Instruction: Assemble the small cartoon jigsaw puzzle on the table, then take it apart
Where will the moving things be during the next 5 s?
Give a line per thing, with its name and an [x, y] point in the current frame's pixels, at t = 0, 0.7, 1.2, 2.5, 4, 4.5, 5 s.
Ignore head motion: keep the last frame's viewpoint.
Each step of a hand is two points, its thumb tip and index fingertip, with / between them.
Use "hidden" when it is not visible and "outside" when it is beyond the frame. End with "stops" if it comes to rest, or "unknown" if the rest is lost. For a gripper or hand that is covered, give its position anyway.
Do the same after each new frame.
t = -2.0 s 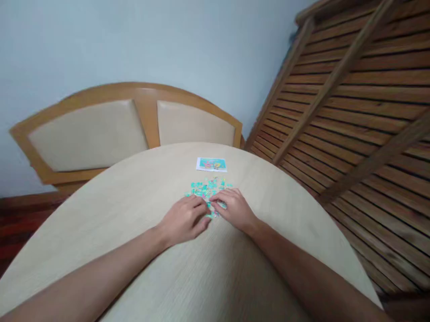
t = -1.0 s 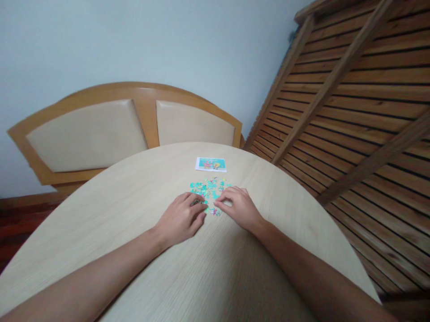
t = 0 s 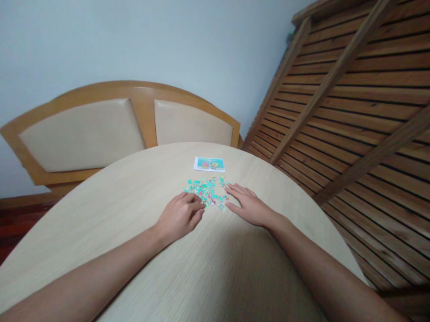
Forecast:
teal patterned puzzle piece: hidden hidden [206, 235] [218, 229] [212, 229] stops
left hand: [203, 209]/[206, 210] [208, 223]/[218, 216] [206, 221]/[215, 217] [206, 218]/[207, 220] [203, 216]/[207, 215] [196, 202]/[197, 192] [197, 204]/[201, 203]
right hand: [225, 203]/[223, 189] [216, 220]/[215, 217] [211, 242]/[204, 235] [219, 236]/[218, 230] [214, 230]/[211, 227] [213, 215]/[208, 205] [213, 215]/[208, 208]

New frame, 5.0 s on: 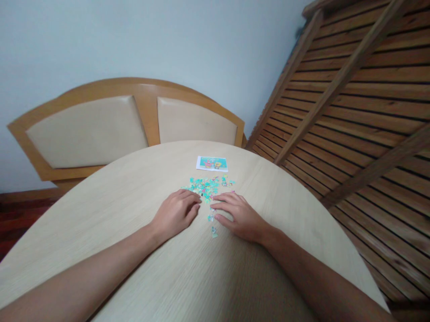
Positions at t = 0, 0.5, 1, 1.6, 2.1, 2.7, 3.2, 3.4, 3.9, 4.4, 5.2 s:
left hand: [199, 205]/[202, 204] [199, 207]/[203, 191] [199, 203]/[200, 197] [197, 201]/[198, 198] [196, 202]/[197, 200] [196, 202]/[199, 199] [193, 198]/[198, 195] [193, 198]/[197, 196] [198, 201]/[203, 200] [204, 208]/[207, 199] [205, 222]/[213, 222]
right hand: [215, 216]/[210, 209] [219, 208]/[218, 193] [219, 208]/[218, 196] [219, 208]/[218, 196] unknown

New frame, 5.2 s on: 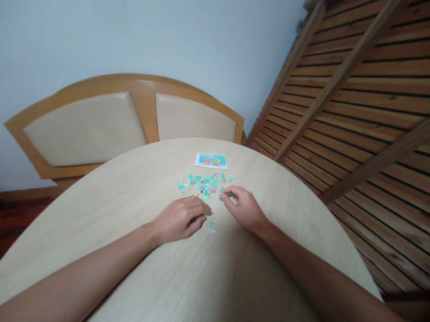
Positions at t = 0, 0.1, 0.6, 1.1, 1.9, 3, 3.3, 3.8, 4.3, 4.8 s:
turquoise puzzle piece: [221, 196] [220, 200] [216, 209] [215, 212] [215, 214] stops
left hand: [204, 218]/[212, 217] [205, 218]/[212, 219] [205, 220]/[212, 220] [205, 220]/[212, 221] [204, 220]/[213, 221] [205, 220]/[213, 220] [205, 221]/[213, 221] [202, 207]/[208, 205] [195, 199]/[198, 186] [190, 199]/[197, 192]
right hand: [224, 195]/[220, 196] [222, 197]/[217, 196] [218, 207]/[215, 206] [216, 210]/[214, 209] [215, 212]/[214, 213] [220, 201]/[220, 185] [221, 200]/[221, 186] [221, 200]/[222, 187] [222, 199]/[222, 187] [203, 233]/[193, 208]

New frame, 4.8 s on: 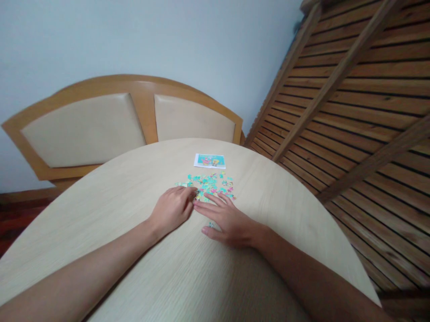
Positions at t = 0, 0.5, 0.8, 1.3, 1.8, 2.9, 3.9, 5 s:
green-teal puzzle piece: hidden hidden [198, 201] [200, 204] [206, 207] [209, 206] [209, 208] [211, 210]
left hand: [189, 200]/[196, 193] [195, 202]/[197, 196] [196, 203]/[201, 199] [198, 205]/[204, 201] [202, 207]/[208, 200] [205, 205]/[210, 202] [206, 206]/[211, 204] [208, 230]/[213, 220]
right hand: [201, 233]/[192, 208] [208, 222]/[205, 197] [212, 219]/[210, 214] [210, 221]/[207, 216] [210, 220]/[210, 212] [215, 208]/[212, 204] [213, 205]/[211, 205] [230, 192]/[226, 188]

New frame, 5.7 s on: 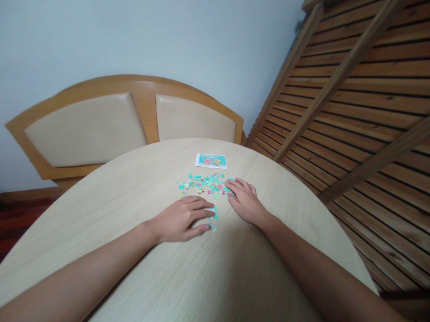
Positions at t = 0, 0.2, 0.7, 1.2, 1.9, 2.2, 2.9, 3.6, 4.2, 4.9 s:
left hand: [209, 229]/[218, 218] [208, 228]/[218, 216] [205, 218]/[212, 219] [203, 216]/[214, 214] [204, 216]/[216, 214] [205, 217]/[216, 214] [207, 220]/[215, 216] [207, 224]/[210, 225] stops
right hand: [229, 194]/[223, 185] [229, 192]/[224, 182] [220, 198]/[216, 201] [215, 215]/[213, 214] [215, 219]/[214, 215] [215, 220]/[213, 219] [216, 227]/[214, 224] [217, 239]/[216, 230] [214, 239]/[215, 226] [213, 238]/[214, 231]

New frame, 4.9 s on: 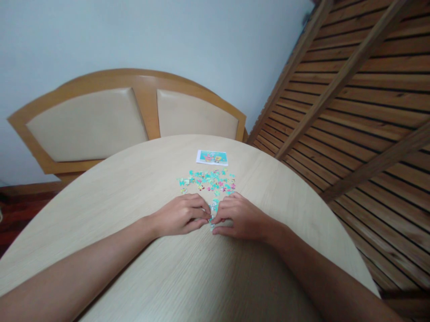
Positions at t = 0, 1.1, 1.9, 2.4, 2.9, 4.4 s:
left hand: [208, 222]/[211, 222] [190, 193]/[193, 189] [195, 195]/[200, 185] [199, 193]/[198, 179] [198, 183]/[197, 173] [206, 197]/[208, 195]
right hand: [213, 234]/[214, 227] [214, 234]/[216, 227] [215, 234]/[214, 225] [225, 194]/[221, 192] [225, 192]/[222, 185] [213, 211]/[209, 203]

